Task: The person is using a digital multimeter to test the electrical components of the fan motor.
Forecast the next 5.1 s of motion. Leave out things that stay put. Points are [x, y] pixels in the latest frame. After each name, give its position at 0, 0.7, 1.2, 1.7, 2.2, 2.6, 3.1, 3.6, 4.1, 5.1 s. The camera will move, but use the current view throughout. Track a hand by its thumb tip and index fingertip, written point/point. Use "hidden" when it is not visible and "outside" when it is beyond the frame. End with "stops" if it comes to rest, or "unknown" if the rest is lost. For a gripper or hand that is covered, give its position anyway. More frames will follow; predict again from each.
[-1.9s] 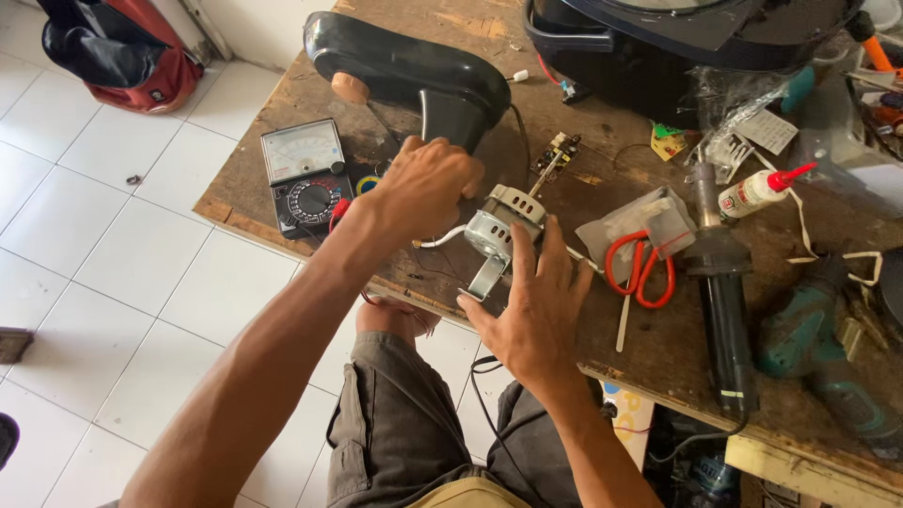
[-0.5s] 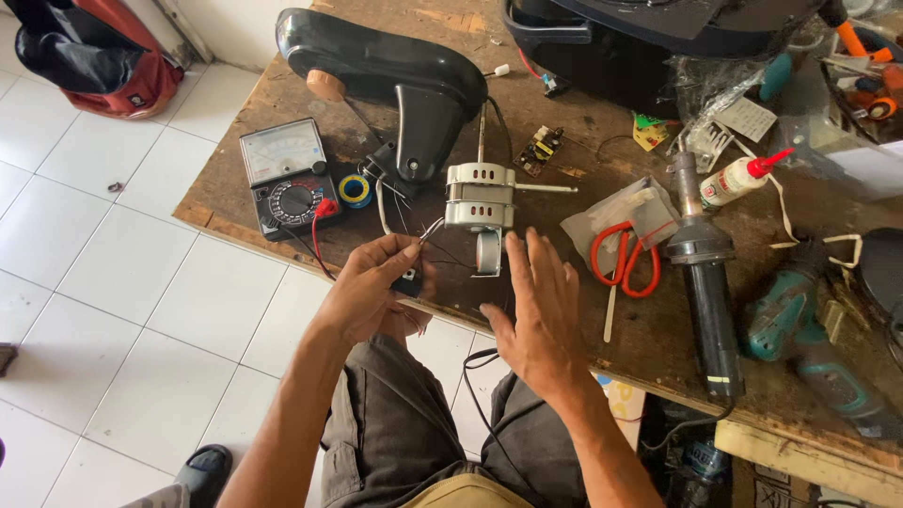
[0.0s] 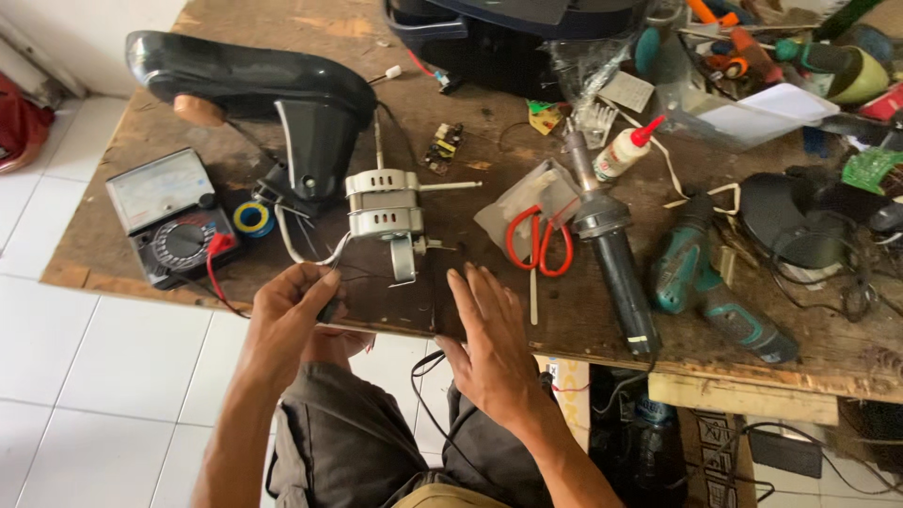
small black capacitor: [330, 306] [324, 305] [321, 304] [304, 299] [285, 293] [289, 294] [290, 293] [291, 291] [293, 297] [309, 344]
red-handled scissors: [540, 233] [545, 232] [539, 233] [472, 330] [375, 342] [361, 331] [358, 326] [360, 320] [372, 325] [393, 362]
left hand: [337, 280]/[340, 291] [332, 276]/[332, 277] [329, 278]/[332, 281] [330, 294]/[331, 289] [314, 291]/[319, 292] [314, 304]/[319, 304] [318, 303]/[322, 298] [311, 301]/[319, 291] [310, 309]/[319, 299] [341, 345]/[339, 354]
right hand: [444, 345]/[454, 281] [547, 261]/[553, 257] [536, 253]/[548, 219] [473, 373]/[466, 330] [354, 359]/[366, 341] [335, 344]/[351, 334] [333, 343]/[346, 329] [336, 330]/[345, 320] [340, 339]/[355, 337] [367, 390]/[384, 348]

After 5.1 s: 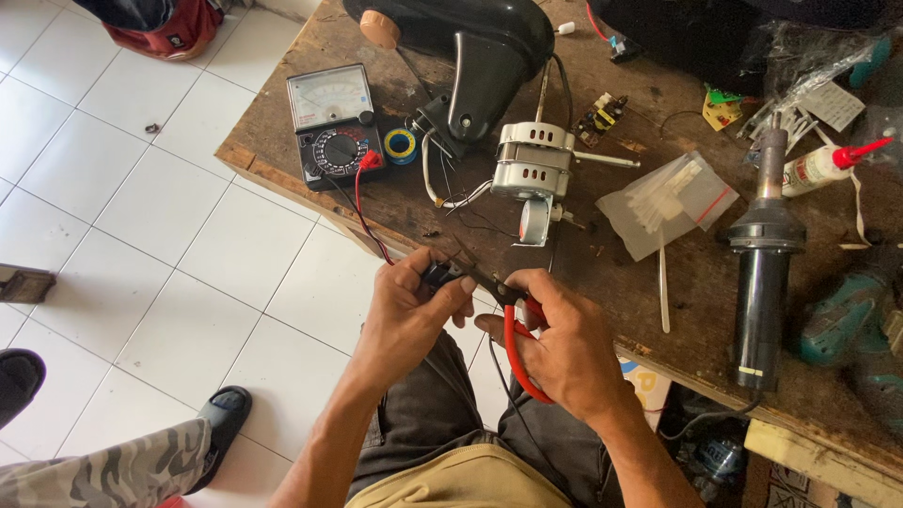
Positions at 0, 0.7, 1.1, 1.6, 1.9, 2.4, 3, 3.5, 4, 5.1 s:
small black capacitor: [442, 274] [447, 282] [446, 286] [443, 293] [439, 300] [449, 308] [444, 291] [473, 311] [484, 292] hidden
red-handled scissors: [514, 316] [515, 328] [514, 328] [509, 331] [509, 334] [524, 322] [542, 333] [528, 339] [533, 335] [530, 318]
left hand: [470, 284]/[466, 292] [476, 292]/[470, 306] [479, 294]/[480, 306] [467, 313]/[472, 316] [491, 304]/[478, 308] [502, 318]/[465, 315] [478, 304]/[471, 299] [481, 317]/[481, 315] [500, 299]/[498, 312] [494, 330]/[468, 345]
right hand: [479, 335]/[504, 300] [484, 341]/[506, 316] [490, 338]/[507, 313] [490, 339]/[500, 315] [483, 337]/[502, 313] [508, 334]/[525, 301] [504, 346]/[520, 309] [509, 360]/[505, 319] [497, 355]/[515, 315] [519, 339]/[498, 301]

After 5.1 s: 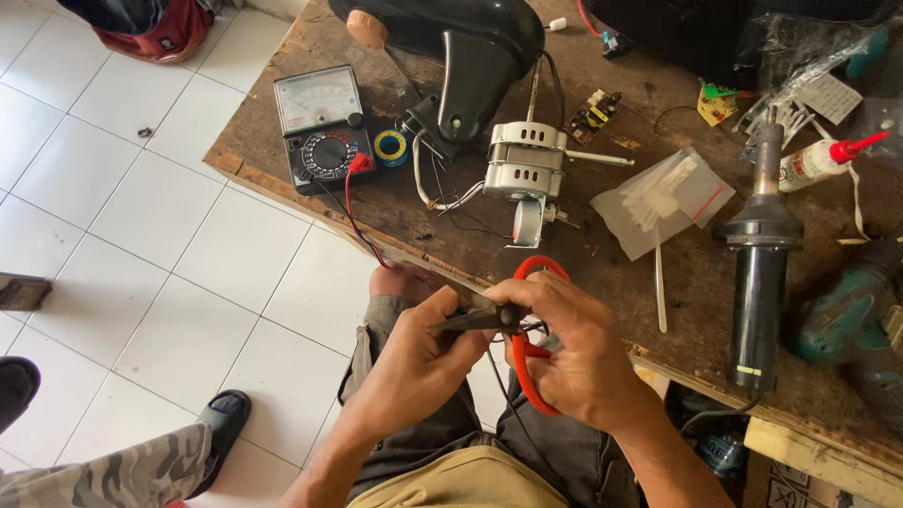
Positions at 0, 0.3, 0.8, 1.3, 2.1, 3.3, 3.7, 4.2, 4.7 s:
small black capacitor: hidden hidden [452, 321] [471, 289] hidden hidden hidden hidden [456, 328]
red-handled scissors: [522, 322] [523, 319] [762, 246] [570, 336] [525, 335] [526, 346] [523, 345] [514, 356] [595, 309]
left hand: [487, 334]/[460, 349] [492, 340]/[498, 344] [473, 340]/[477, 305] [485, 305]/[484, 294] [480, 307]/[480, 312] [484, 324]/[486, 334] [483, 325]/[474, 337] [494, 331]/[452, 354] [497, 339]/[473, 324]
right hand: [512, 343]/[489, 305] [522, 337]/[503, 304] [726, 238]/[759, 207] [539, 360]/[556, 313] [512, 355]/[508, 317] [499, 364]/[501, 325] [513, 359]/[506, 319] [494, 366]/[494, 342] [561, 318]/[578, 305]

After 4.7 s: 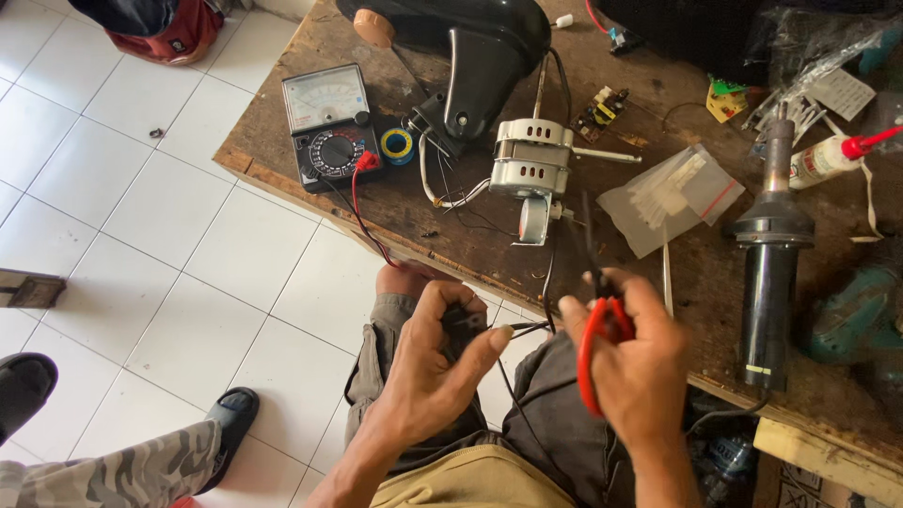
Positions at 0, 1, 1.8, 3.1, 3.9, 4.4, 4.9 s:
small black capacitor: [461, 325] [448, 301] hidden [361, 325] [367, 332] [405, 332] [455, 334]
red-handled scissors: [601, 308] [686, 258] [653, 268] stops
beige digital multimeter: hidden hidden hidden hidden outside outside [615, 281]
left hand: [502, 336]/[478, 321] [468, 312]/[466, 295] unknown
right hand: [566, 316]/[584, 303] [656, 305]/[676, 270] [882, 189]/[873, 167] outside outside outside [598, 211]/[632, 219]

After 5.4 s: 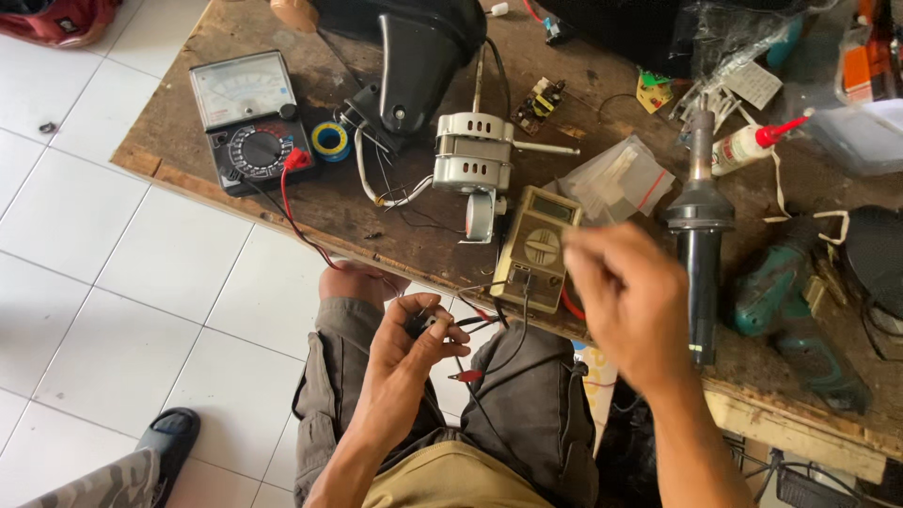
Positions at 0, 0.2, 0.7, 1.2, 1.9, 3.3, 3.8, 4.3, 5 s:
small black capacitor: [422, 323] [407, 313] [412, 322] [419, 333] [416, 352] [413, 352] [422, 357] [423, 356] [410, 357]
red alligator clip lead: [467, 377] [467, 377] [462, 357] [462, 339] [457, 359] [441, 355] hidden hidden [461, 353]
red alligator clip lead: [484, 316] [484, 316] [484, 316] [484, 316] [484, 316] [482, 317] [446, 339] [437, 345] [430, 349]
left hand: [442, 329]/[439, 311] [422, 322]/[416, 299] [432, 339]/[420, 315] [443, 349]/[434, 329] [434, 367]/[427, 349] [405, 349]/[419, 348] [419, 357]/[430, 355] [421, 356]/[428, 356] [409, 359]/[417, 357]
right hand: [569, 259]/[564, 254] [490, 406]/[477, 357] [463, 376]/[450, 340] [470, 355]/[456, 347] [478, 388]/[472, 349] [488, 339]/[457, 307] [446, 356]/[434, 341] [438, 360]/[429, 350] [563, 282]/[579, 284]

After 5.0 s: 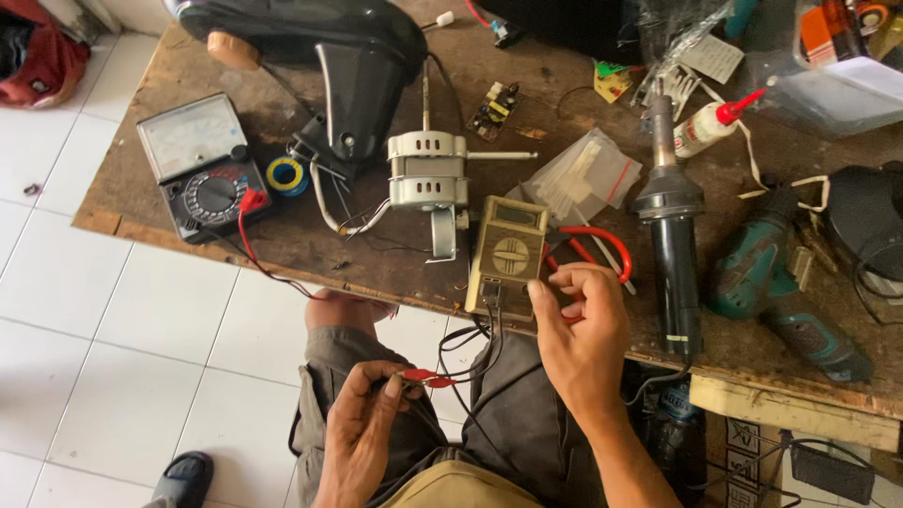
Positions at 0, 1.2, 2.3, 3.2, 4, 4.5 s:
right hand: [538, 292]/[554, 293] [515, 267]/[527, 262] [518, 268]/[528, 263] [516, 257]/[525, 277] [512, 263]/[528, 284] [513, 264]/[527, 284]

